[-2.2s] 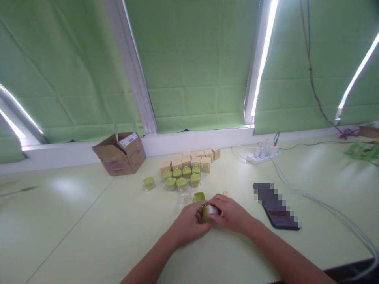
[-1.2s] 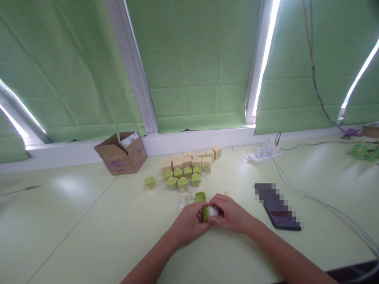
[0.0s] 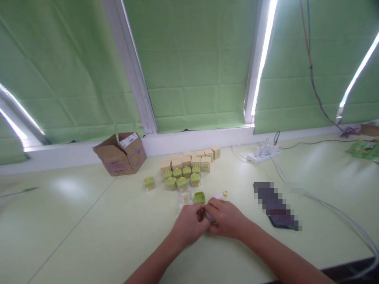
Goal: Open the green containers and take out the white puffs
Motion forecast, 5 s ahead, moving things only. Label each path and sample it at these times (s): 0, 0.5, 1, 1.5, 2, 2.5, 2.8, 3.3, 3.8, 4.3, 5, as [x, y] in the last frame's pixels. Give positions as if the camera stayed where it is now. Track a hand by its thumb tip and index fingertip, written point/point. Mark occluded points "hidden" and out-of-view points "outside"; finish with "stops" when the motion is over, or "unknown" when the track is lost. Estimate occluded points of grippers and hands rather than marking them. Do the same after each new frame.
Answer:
white puff: [209, 216] [210, 213] [209, 209] [219, 206] [217, 211] [214, 214] [213, 215] hidden hidden hidden hidden
left hand: [205, 218]/[207, 220] [204, 218]/[210, 214] [207, 220]/[210, 204] [204, 217]/[203, 205] [201, 215]/[201, 207] [202, 218]/[201, 207] [203, 216]/[203, 205] [206, 220]/[210, 204] [209, 222]/[210, 205] stops
right hand: [212, 224]/[206, 214] [213, 219]/[207, 210] [210, 220]/[204, 205] [217, 212]/[218, 203] [216, 219]/[216, 208] [214, 213]/[215, 208] [215, 212]/[216, 211] [212, 214]/[210, 213] [210, 214]/[212, 215] [210, 214]/[215, 219] [210, 215]/[215, 219]

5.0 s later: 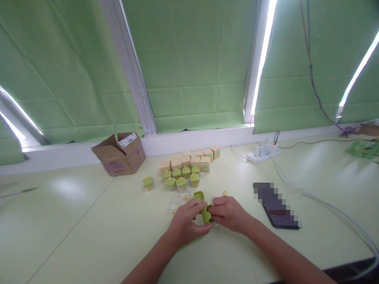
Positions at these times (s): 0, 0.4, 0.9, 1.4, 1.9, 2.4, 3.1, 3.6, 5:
green square lid: [206, 215] [206, 215] [206, 213] [205, 211] [201, 208] [199, 211] [198, 211] [199, 204] [199, 205]
left hand: [209, 224]/[210, 208] [209, 224]/[211, 209] [205, 222]/[210, 204] [206, 220]/[208, 204] [202, 216]/[200, 202] [201, 218]/[195, 211] [200, 218]/[192, 212] [200, 212]/[194, 205] [154, 184]/[145, 178]
right hand: [209, 216]/[214, 220] [210, 215]/[213, 219] [210, 215]/[212, 217] [213, 215]/[212, 217] [222, 194]/[221, 197] [228, 194]/[226, 197] [228, 198]/[228, 200] [227, 198]/[227, 200] [230, 193]/[231, 198]

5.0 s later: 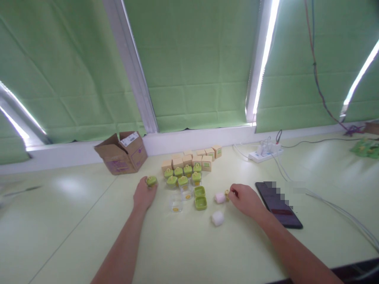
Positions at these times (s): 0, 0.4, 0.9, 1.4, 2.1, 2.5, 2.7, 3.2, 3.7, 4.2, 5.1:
green square lid: [151, 181] [154, 180] [173, 177] [201, 200] [210, 211] [211, 210] [210, 210] [211, 210] [217, 201] [221, 195] [221, 195]
pinkish-white puff: hidden hidden hidden hidden hidden hidden hidden hidden [212, 208] [216, 199] [216, 199]
clear plastic container base: [152, 186] [154, 185] [173, 184] [198, 207] [203, 210] [203, 211] [203, 212] [202, 212] [200, 210] [197, 210] [183, 205]
small yellow ring handle: [150, 178] [154, 178] [173, 174] [202, 197] [216, 208] [217, 207] [216, 207] hidden hidden hidden hidden
left hand: [156, 183]/[147, 177] [159, 183]/[152, 179] [179, 183]/[170, 173] [201, 211]/[200, 193] [208, 225]/[209, 204] [209, 225]/[209, 204] [209, 224]/[209, 205] [207, 222]/[209, 205] [204, 220]/[206, 201] [195, 221]/[203, 203] [185, 211]/[185, 199]
right hand: [232, 192]/[233, 197] [232, 191]/[233, 196] [226, 196]/[226, 199] [222, 202]/[223, 208] [215, 211]/[219, 216] [215, 210]/[219, 216] [216, 208]/[218, 216] [217, 206]/[218, 214] [222, 196]/[219, 204] [225, 191]/[221, 198] [226, 191]/[222, 198]

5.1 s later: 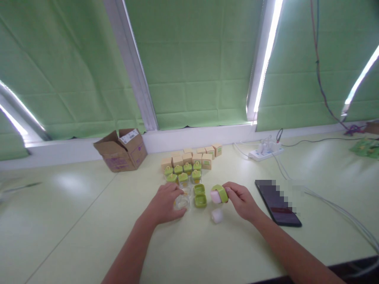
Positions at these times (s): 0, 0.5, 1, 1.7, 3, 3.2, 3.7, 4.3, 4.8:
green square lid: [221, 193] [220, 199] [219, 213] [211, 205] [207, 223] [206, 223] [202, 218] [204, 203] [203, 202]
pinkish-white puff: [216, 197] [214, 203] [213, 217] [211, 212] [209, 231] [209, 230] [208, 222] [211, 206] [211, 207]
left hand: [185, 209]/[185, 197] [191, 205]/[193, 193] [208, 216]/[218, 205] [205, 221]/[211, 204] [206, 236]/[213, 217] [204, 235]/[213, 218] [209, 233]/[207, 216] [208, 206]/[209, 199] [204, 209]/[210, 200]
right hand: [226, 189]/[222, 196] [223, 192]/[221, 203] [217, 203]/[223, 217] [219, 200]/[214, 199] [216, 202]/[213, 202] [218, 201]/[215, 201] [214, 214]/[212, 205] [210, 218]/[206, 200] [209, 218]/[204, 199]

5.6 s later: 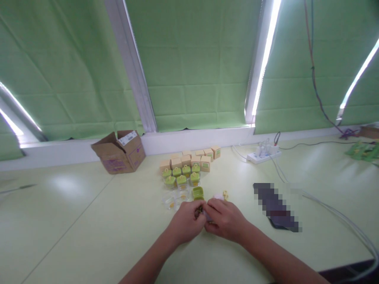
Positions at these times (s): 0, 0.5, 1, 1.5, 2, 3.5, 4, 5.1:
pinkish-white puff: [208, 217] [213, 208] [223, 195] [223, 203] [222, 207] hidden hidden hidden
left hand: [202, 216]/[211, 213] [206, 222]/[212, 201] [202, 216]/[203, 199] [202, 214]/[202, 198] [202, 214]/[203, 198] [206, 219]/[207, 200] [210, 225]/[212, 206] [206, 223]/[212, 207]
right hand: [207, 220]/[202, 212] [210, 215]/[207, 205] [221, 198]/[220, 190] [223, 206]/[222, 204] [222, 210]/[221, 209] [213, 213]/[209, 209] [211, 214]/[211, 214] [211, 214]/[211, 215]

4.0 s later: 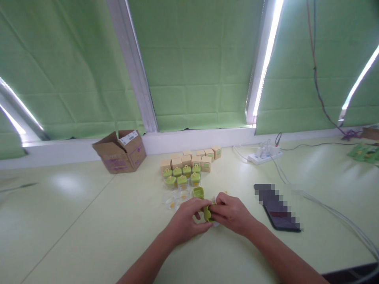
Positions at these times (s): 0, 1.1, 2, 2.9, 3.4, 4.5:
green square lid: [208, 213] [207, 213] [204, 206] [202, 217] stops
left hand: [210, 225]/[212, 206] [207, 223]/[213, 208] [200, 215]/[202, 199] [200, 227]/[199, 215] [200, 226]/[198, 215] [177, 189]/[178, 192]
right hand: [212, 215]/[212, 214] [212, 214]/[211, 215] [227, 193]/[225, 196] [233, 200]/[233, 203] [229, 194]/[232, 201] [223, 202]/[227, 209]

